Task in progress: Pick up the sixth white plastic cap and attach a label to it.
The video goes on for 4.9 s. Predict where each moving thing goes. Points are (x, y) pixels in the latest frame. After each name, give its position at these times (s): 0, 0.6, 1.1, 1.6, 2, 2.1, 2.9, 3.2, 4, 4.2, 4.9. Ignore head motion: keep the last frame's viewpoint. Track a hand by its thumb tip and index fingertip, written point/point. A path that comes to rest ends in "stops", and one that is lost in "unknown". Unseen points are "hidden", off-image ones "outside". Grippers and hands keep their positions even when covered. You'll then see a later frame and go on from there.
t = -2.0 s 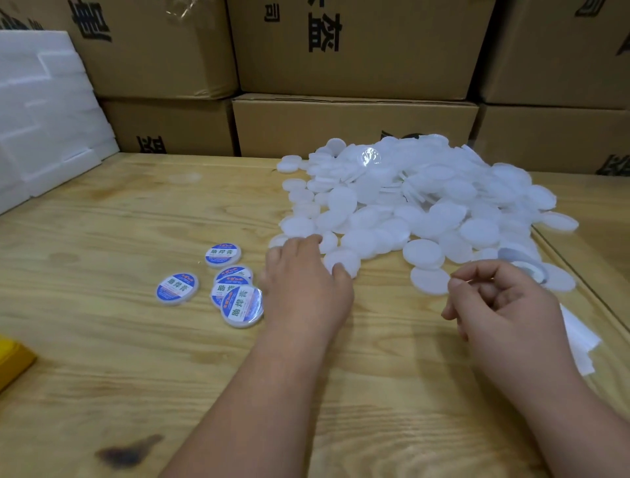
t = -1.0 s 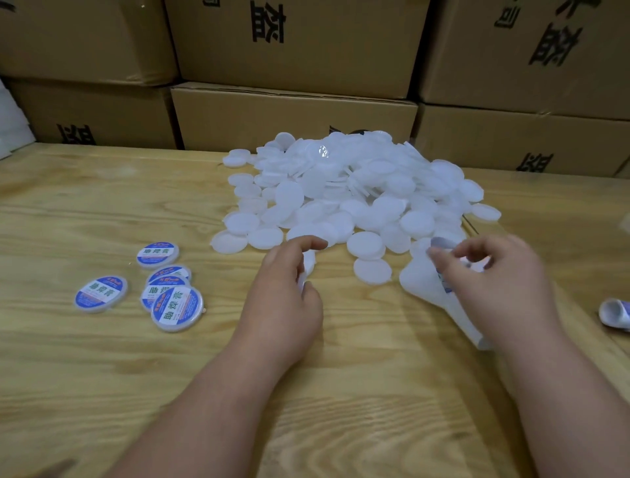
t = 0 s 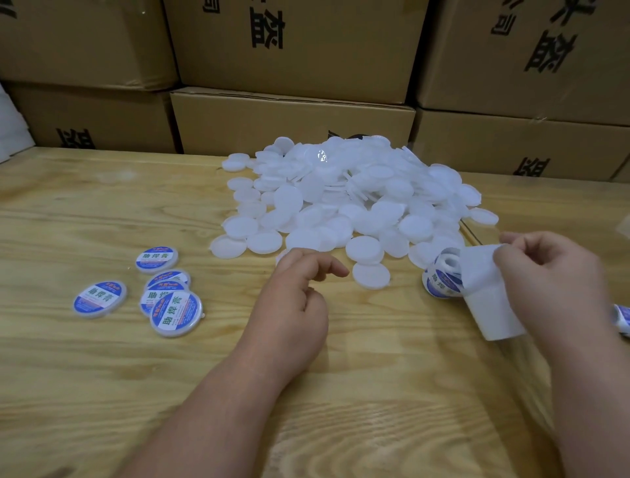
white plastic cap: hidden (354, 314) (345, 299) (333, 294) (324, 291) (323, 290) (323, 295) (323, 297) (295, 281) (299, 282) (312, 306)
roll of labels with backing strip: (449, 273) (453, 274) (444, 271) (448, 265) (450, 264) (450, 264) (446, 258) (446, 258) (449, 265) stops
round blue and white label: hidden (454, 280) (404, 303) (372, 285) (374, 290) (373, 289) (383, 285) (373, 279) (344, 262) (349, 266) (362, 260)
left hand: (308, 300)/(350, 278) (404, 318)/(403, 283) (389, 289)/(382, 265) (355, 261)/(350, 249) (356, 263)/(350, 255) (357, 265)/(351, 257) (387, 293)/(381, 291) (362, 283)/(368, 292) (323, 257)/(325, 246) (327, 264)/(333, 252) (320, 263)/(333, 254)
right hand: (505, 255)/(498, 258) (483, 276)/(473, 257) (415, 286)/(409, 311) (406, 310)/(392, 296) (394, 305)/(382, 308) (391, 304)/(380, 307) (379, 293)/(378, 294) (385, 294)/(382, 292) (410, 257)/(404, 242) (378, 283)/(368, 273) (381, 286)/(383, 282)

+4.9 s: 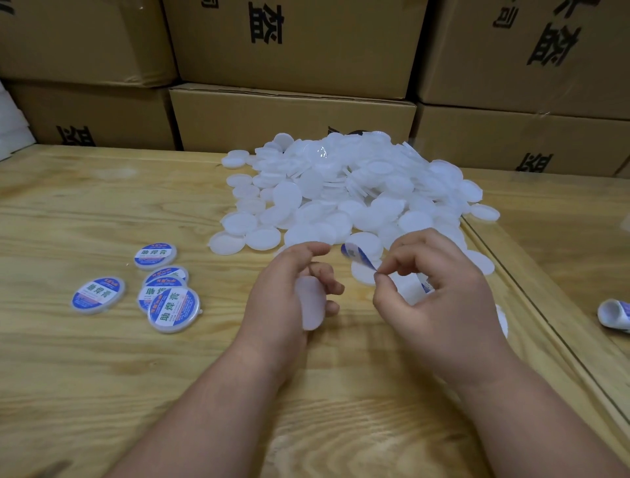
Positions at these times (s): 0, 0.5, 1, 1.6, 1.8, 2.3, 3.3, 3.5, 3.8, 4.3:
white plastic cap: (309, 302) (315, 262) (335, 270) (340, 273) (340, 274) (340, 274) (328, 268) (324, 265) (313, 267) (306, 266)
round blue and white label: (358, 255) (378, 242) (345, 270) (342, 273) (343, 273) (342, 275) (328, 268) (324, 265) (313, 266) (307, 266)
left hand: (317, 259)/(330, 250) (324, 273)/(318, 231) (331, 261)/(347, 236) (336, 258)/(355, 240) (335, 257)/(354, 240) (336, 263)/(355, 242) (333, 286)/(340, 238) (334, 286)/(332, 235) (335, 272)/(319, 237) (290, 230)/(318, 242)
right hand: (378, 282)/(380, 278) (394, 258)/(398, 258) (358, 278)/(363, 280) (361, 284)/(361, 284) (359, 284)/(364, 285) (356, 282)/(362, 286) (360, 276)/(364, 279) (365, 272)/(369, 277) (384, 263)/(386, 267) (364, 267)/(363, 282)

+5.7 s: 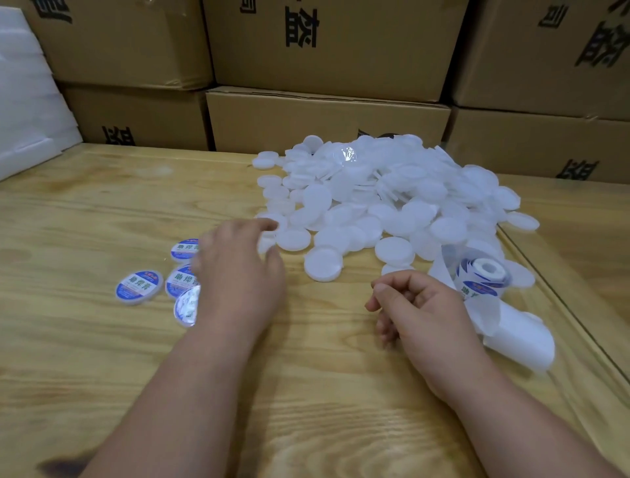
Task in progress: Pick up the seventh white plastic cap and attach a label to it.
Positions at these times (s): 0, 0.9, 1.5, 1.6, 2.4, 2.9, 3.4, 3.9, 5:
white plastic cap: (323, 263) (330, 271) (348, 270) (354, 273) (366, 292) (361, 287) (360, 287) (357, 288) (341, 274)
roll of labels with backing strip: (484, 275) (484, 275) (447, 280) (445, 280) (489, 273) (489, 273) (490, 271) (488, 271) (482, 270)
round blue and white label: hidden hidden hidden hidden hidden (413, 279) (394, 275) hidden (383, 274)
left hand: (272, 247)/(272, 223) (336, 258)/(326, 266) (334, 267)/(345, 261) (344, 258)/(355, 262) (400, 296)/(398, 270) (400, 292)/(393, 270) (394, 287)/(393, 272) (378, 281)/(384, 285) (363, 262)/(368, 275)
right hand: (376, 287)/(372, 291) (444, 250)/(445, 255) (429, 289)/(434, 257) (427, 294)/(434, 256) (385, 291)/(381, 287) (407, 300)/(398, 302) (398, 288)/(386, 282) (394, 291)/(389, 288) (415, 281)/(392, 277)

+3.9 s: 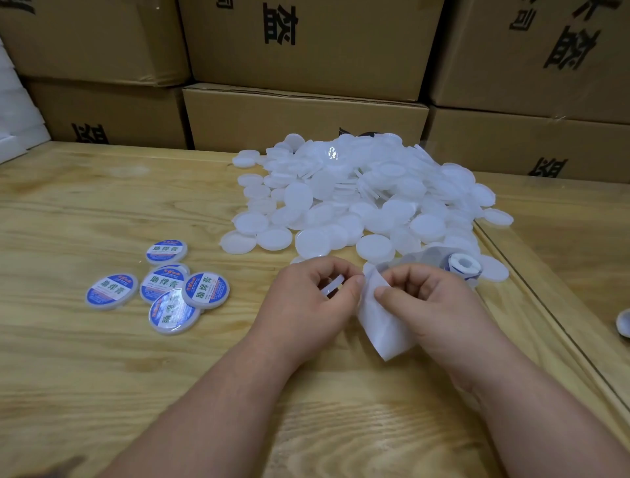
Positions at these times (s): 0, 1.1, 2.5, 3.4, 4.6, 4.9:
white plastic cap: (333, 286) (314, 272) (345, 278) (346, 280) (314, 265) (328, 268)
round blue and white label: hidden (363, 271) (347, 278) (347, 280) (314, 262) (330, 267)
left hand: (359, 279)/(364, 282) (343, 260)/(348, 273) (337, 268)/(361, 251) (342, 275)/(359, 253) (337, 262)/(323, 236) (323, 238)/(341, 238)
right hand: (374, 288)/(369, 285) (393, 278)/(372, 274) (359, 282)/(376, 260) (360, 287)/(370, 267) (387, 269)/(385, 265) (358, 277)/(362, 278)

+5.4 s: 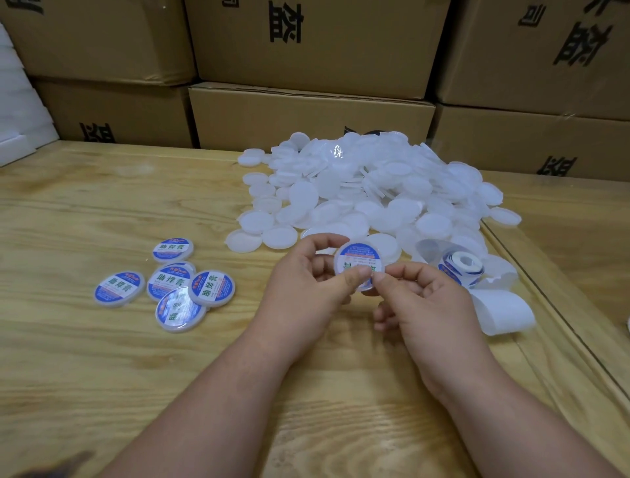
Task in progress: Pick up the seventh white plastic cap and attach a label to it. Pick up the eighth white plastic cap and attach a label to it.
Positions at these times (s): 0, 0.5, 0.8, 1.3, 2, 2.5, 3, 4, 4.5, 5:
white plastic cap: (358, 265) (246, 243) (208, 270) (210, 275) (212, 281) stops
white plastic cap: hidden (313, 269) (313, 269) (313, 269) (317, 271) (320, 275) (324, 281) (339, 284) (342, 285) (334, 283)
round blue and white label: (358, 263) (246, 243) (208, 270) (210, 274) (212, 280) stops
round blue and white label: hidden hidden hidden hidden hidden hidden hidden (405, 279) (385, 268) hidden
left hand: (364, 266)/(349, 240) (244, 221)/(241, 212) (213, 235)/(215, 244) (231, 227)/(236, 227) (322, 275)/(317, 284) (327, 256)/(328, 257) (354, 261)/(352, 264) (372, 284)/(372, 272) (384, 285)/(379, 269) (364, 275)/(370, 282)
right hand: (375, 272)/(380, 275) (379, 279)/(376, 281) (377, 280)/(374, 283) (372, 284)/(368, 287) (350, 292)/(349, 297) (411, 253)/(431, 241) (445, 263)/(447, 265) (403, 276)/(402, 276) (384, 283)/(374, 284) (392, 297)/(379, 292)

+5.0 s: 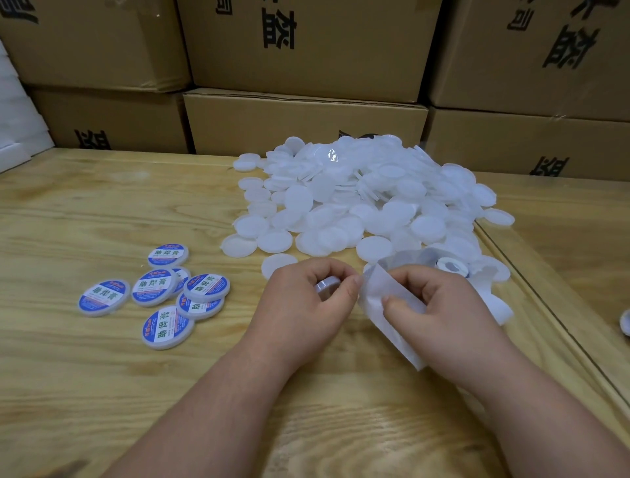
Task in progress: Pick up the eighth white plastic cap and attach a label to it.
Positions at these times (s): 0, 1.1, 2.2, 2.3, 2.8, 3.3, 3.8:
white plastic cap: (328, 286) (320, 281) (341, 274) (342, 275) (345, 278) (343, 277) (328, 269)
round blue and white label: hidden (368, 280) (345, 274) (346, 274) (346, 278) (344, 277) (328, 269)
left hand: (358, 277)/(363, 285) (349, 272)/(362, 264) (332, 263)/(355, 245) (332, 268)/(355, 245) (340, 269)/(356, 248) (337, 290)/(356, 250) (337, 283)/(338, 246)
right hand: (385, 299)/(372, 295) (384, 285)/(377, 270) (359, 285)/(353, 286) (362, 284)/(355, 284) (359, 284)/(359, 289) (356, 284)/(356, 284) (368, 279)/(353, 283)

